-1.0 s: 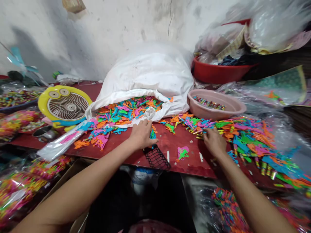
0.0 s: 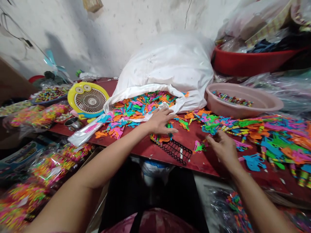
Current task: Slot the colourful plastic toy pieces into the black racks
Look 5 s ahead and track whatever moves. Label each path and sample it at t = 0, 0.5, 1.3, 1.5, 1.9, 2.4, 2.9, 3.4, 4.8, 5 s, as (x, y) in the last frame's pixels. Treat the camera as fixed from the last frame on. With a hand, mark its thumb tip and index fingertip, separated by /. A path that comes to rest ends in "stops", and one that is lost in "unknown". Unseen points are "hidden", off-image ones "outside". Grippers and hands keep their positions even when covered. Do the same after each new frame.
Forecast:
black plastic rack: (173, 149) (171, 147) (169, 144) (170, 144) (170, 144) (171, 144) (174, 144) (176, 143) (167, 147) (165, 148)
green toy piece: hidden (194, 134) (179, 141) (176, 141) (177, 142) hidden hidden hidden hidden hidden
orange and green toy piece: (184, 124) (184, 124) (184, 124) (184, 124) (184, 124) (184, 124) (184, 124) (182, 123) (178, 128) (175, 130)
left hand: (177, 132)/(175, 118) (174, 127)/(174, 120) (169, 126)/(170, 128) (169, 126)/(170, 128) (181, 133)/(182, 131) (176, 139)/(178, 140) (175, 141)/(175, 142) (175, 141)/(176, 133) (161, 139)/(165, 120) (157, 138)/(165, 121)

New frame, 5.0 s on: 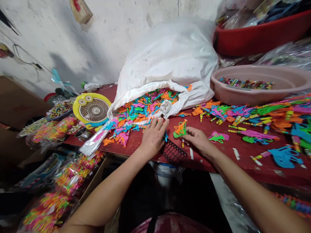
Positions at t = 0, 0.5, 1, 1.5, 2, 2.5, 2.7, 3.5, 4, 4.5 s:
black plastic rack: (172, 151) (163, 151) (162, 150) (159, 150) (158, 150) (158, 148) (158, 148) (155, 146) (154, 147) (154, 148)
orange and green toy piece: (181, 129) (185, 132) (185, 132) (185, 132) (185, 132) (185, 132) (185, 132) (184, 135) (168, 132) (157, 138)
left hand: (163, 140)/(169, 120) (157, 143)/(140, 129) (158, 141)/(144, 130) (157, 141)/(146, 130) (152, 137)/(148, 141) (149, 137)/(140, 136) (157, 134)/(142, 121) (158, 132)/(157, 119) (159, 134)/(163, 121) (159, 133)/(163, 122)
right hand: (181, 136)/(180, 134) (193, 131)/(195, 124) (163, 138)/(160, 134) (163, 137)/(162, 137) (162, 138)/(161, 136) (178, 136)/(176, 132) (198, 129)/(195, 128) (193, 136)/(194, 134) (170, 137)/(173, 136) (164, 140)/(166, 140)

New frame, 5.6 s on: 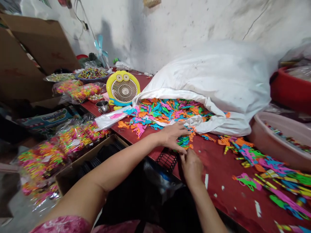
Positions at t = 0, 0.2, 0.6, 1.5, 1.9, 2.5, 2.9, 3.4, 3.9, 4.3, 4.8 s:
black plastic rack: (170, 156) (169, 157) (169, 157) (170, 157) (176, 144) (170, 140) (169, 140) (169, 139) (174, 143) (190, 165) (179, 157)
left hand: (185, 155)/(194, 137) (186, 151)/(190, 137) (184, 151)/(184, 141) (183, 152)/(186, 137) (180, 146)/(180, 144) (168, 145)/(165, 143) (170, 141)/(168, 143) (169, 140)/(168, 143) (171, 153)/(169, 146) (200, 152)/(198, 145) (195, 134)/(190, 130)
right hand: (183, 151)/(183, 154) (181, 151)/(181, 153) (180, 153)/(180, 154) (180, 151)/(179, 152) (187, 146)/(183, 136) (185, 145)/(183, 144) (184, 145)/(181, 144) (185, 145)/(182, 146) (189, 143)/(187, 140) (197, 152)/(197, 142) (185, 163)/(187, 152)

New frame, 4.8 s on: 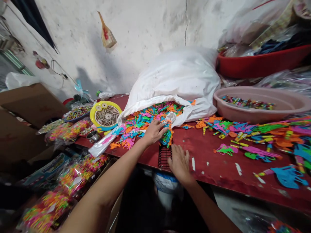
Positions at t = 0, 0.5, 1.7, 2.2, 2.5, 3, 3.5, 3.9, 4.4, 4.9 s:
black plastic rack: (165, 153) (172, 152) (176, 151) (176, 150) (176, 150) (175, 149) (175, 149) (175, 149) (170, 151) (172, 149)
blue toy piece: (287, 176) (287, 176) (287, 180) (232, 158) (233, 162) (233, 160) (240, 165) (212, 143) (182, 143) (180, 144)
left hand: (168, 129)/(166, 127) (171, 129)/(166, 123) (176, 143)/(176, 144) (176, 143)/(176, 142) stops
right hand: (172, 157)/(172, 146) (183, 142)/(177, 140) (286, 169)/(276, 163) (234, 166)/(226, 164) (225, 163)/(235, 161) (242, 172)/(229, 161) (255, 175)/(243, 166) (203, 148)/(208, 152) (179, 149)/(181, 151) (177, 151)/(177, 152)

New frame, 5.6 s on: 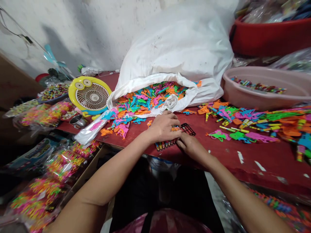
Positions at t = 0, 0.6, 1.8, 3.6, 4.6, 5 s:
black plastic rack: (175, 137) (173, 137) (178, 140) (180, 140) (182, 146) (173, 148)
pink toy piece: (259, 137) (259, 137) hidden (214, 136) (185, 127) (188, 129)
left hand: (181, 130)/(180, 128) (177, 132)/(175, 129) (180, 141)/(179, 136) (175, 139)/(183, 126) (178, 135)/(178, 125) (172, 134)/(175, 132)
right hand: (178, 140)/(175, 139) (177, 143)/(175, 143) (260, 141)/(251, 135) (219, 133)/(215, 133) (184, 133)/(186, 136) (180, 135)/(178, 134)

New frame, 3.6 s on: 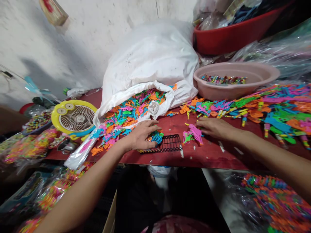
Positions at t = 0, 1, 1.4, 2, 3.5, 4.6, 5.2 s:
black plastic rack: (163, 144) (166, 149) (157, 153) (153, 154) (147, 156) (146, 154) (144, 155)
pink toy piece: (195, 133) (168, 130) (170, 131) (161, 135) (150, 141) hidden (147, 143)
left hand: (158, 144)/(163, 129) (160, 140)/(160, 130) (154, 140)/(157, 137) (148, 137)/(155, 136) (155, 142)/(154, 136) (153, 142)/(152, 137) (146, 143)/(143, 127)
right hand: (199, 128)/(196, 129) (168, 135)/(170, 138) (164, 138)/(163, 138) (159, 141)/(158, 141) (158, 143)/(158, 144) unknown

